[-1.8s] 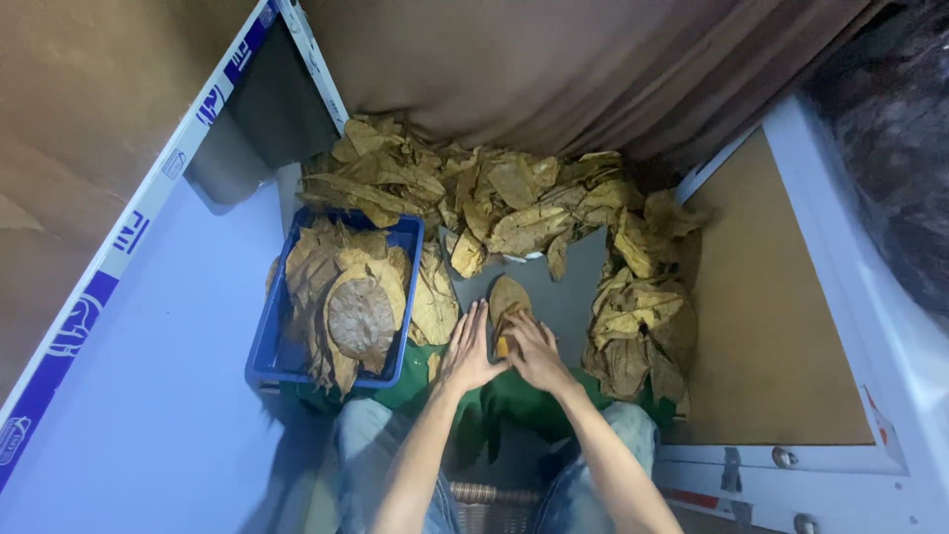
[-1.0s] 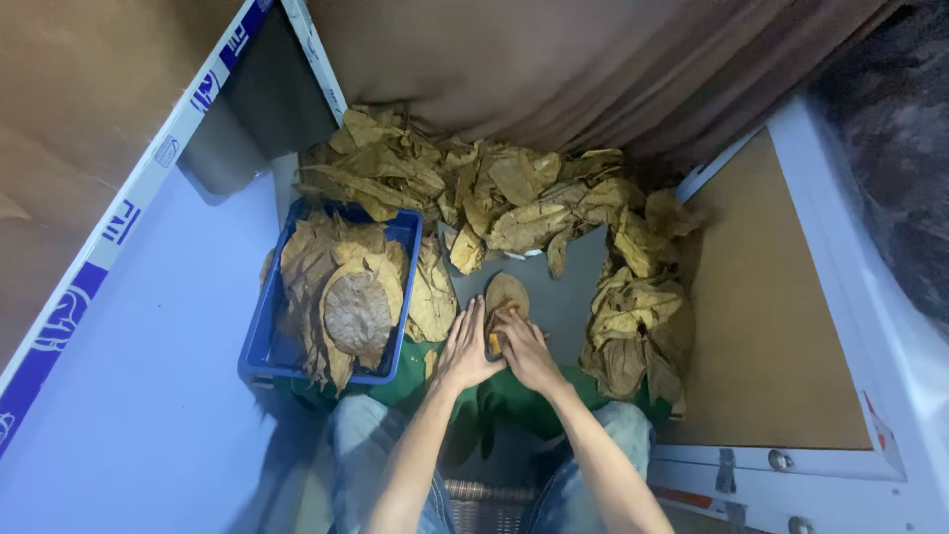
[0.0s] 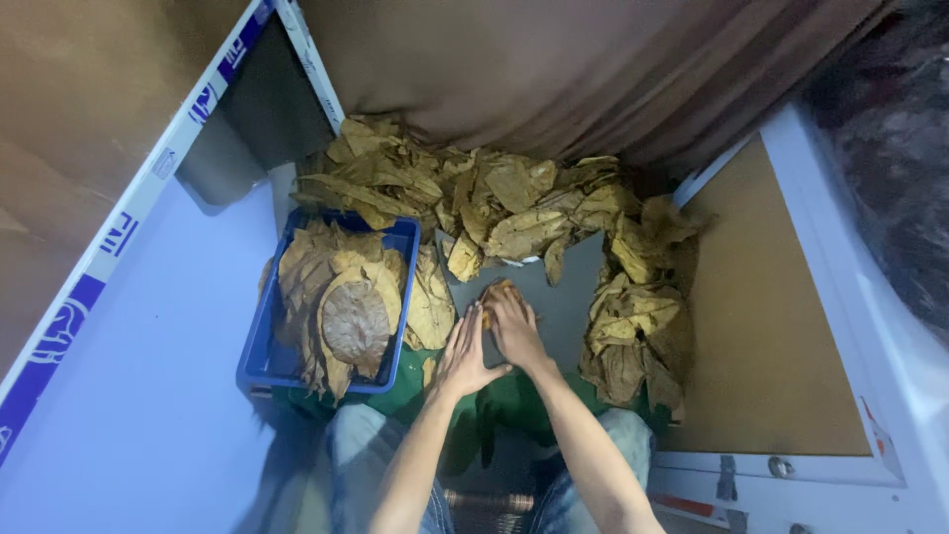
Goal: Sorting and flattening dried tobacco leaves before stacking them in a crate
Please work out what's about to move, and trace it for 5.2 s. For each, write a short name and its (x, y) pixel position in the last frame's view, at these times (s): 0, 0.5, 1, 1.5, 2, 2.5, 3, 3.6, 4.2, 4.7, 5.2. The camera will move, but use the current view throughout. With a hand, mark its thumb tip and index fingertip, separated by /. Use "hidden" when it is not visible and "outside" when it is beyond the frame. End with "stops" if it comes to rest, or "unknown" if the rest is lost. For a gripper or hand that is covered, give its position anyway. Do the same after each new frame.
stained orange-brown wiping cloth: (503, 303) (507, 336) (506, 291) (521, 340) (563, 327) (563, 327) (563, 327) (562, 323) (504, 333) (508, 303) (508, 302)
small oval dried tobacco leaf: (503, 313) (503, 313) (503, 313) (503, 313) (503, 313) (508, 305) (480, 321) (506, 325) (500, 320) stops
left hand: (511, 373)/(481, 309) (506, 369)/(482, 307) (511, 371)/(481, 309) (512, 369)/(487, 313) (509, 371)/(487, 320) (501, 364)/(480, 310) (498, 360)/(495, 331) (505, 359)/(490, 329) (498, 361)/(483, 318) stops
right hand: (495, 324)/(487, 308) (500, 354)/(490, 343) (494, 306)/(491, 291) (522, 358)/(505, 344) (513, 340)/(522, 321) (509, 331)/(513, 311) (502, 327)/(503, 301) (533, 331)/(541, 301) (495, 350)/(487, 329) (498, 312)/(492, 289) (499, 316)/(492, 293)

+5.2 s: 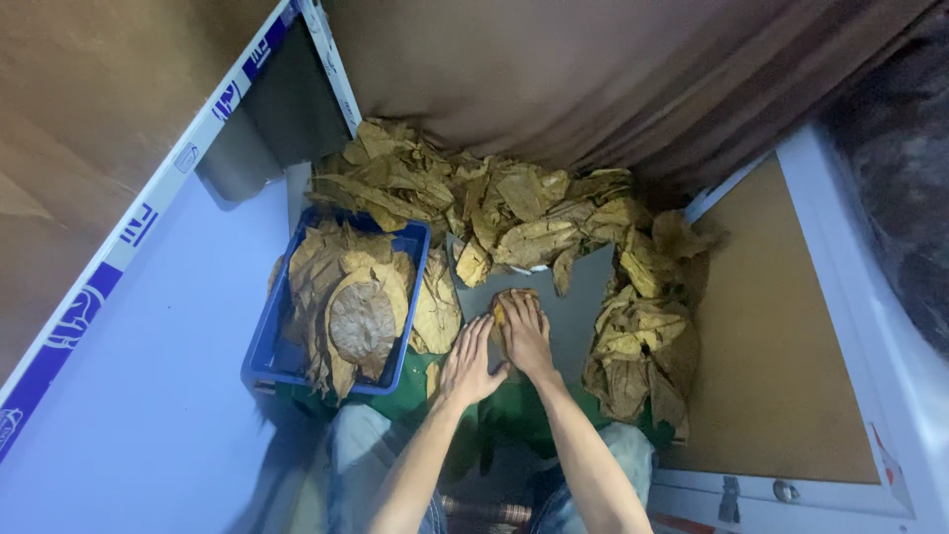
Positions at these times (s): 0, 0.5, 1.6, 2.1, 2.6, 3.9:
stained orange-brown wiping cloth: (516, 309) (519, 343) (517, 311) (518, 323) (511, 303) (511, 340)
right hand: (506, 322)/(500, 298) (511, 359)/(502, 337) (508, 327)/(501, 303) (505, 341)/(505, 317) (499, 317)/(494, 292) (505, 358)/(498, 336)

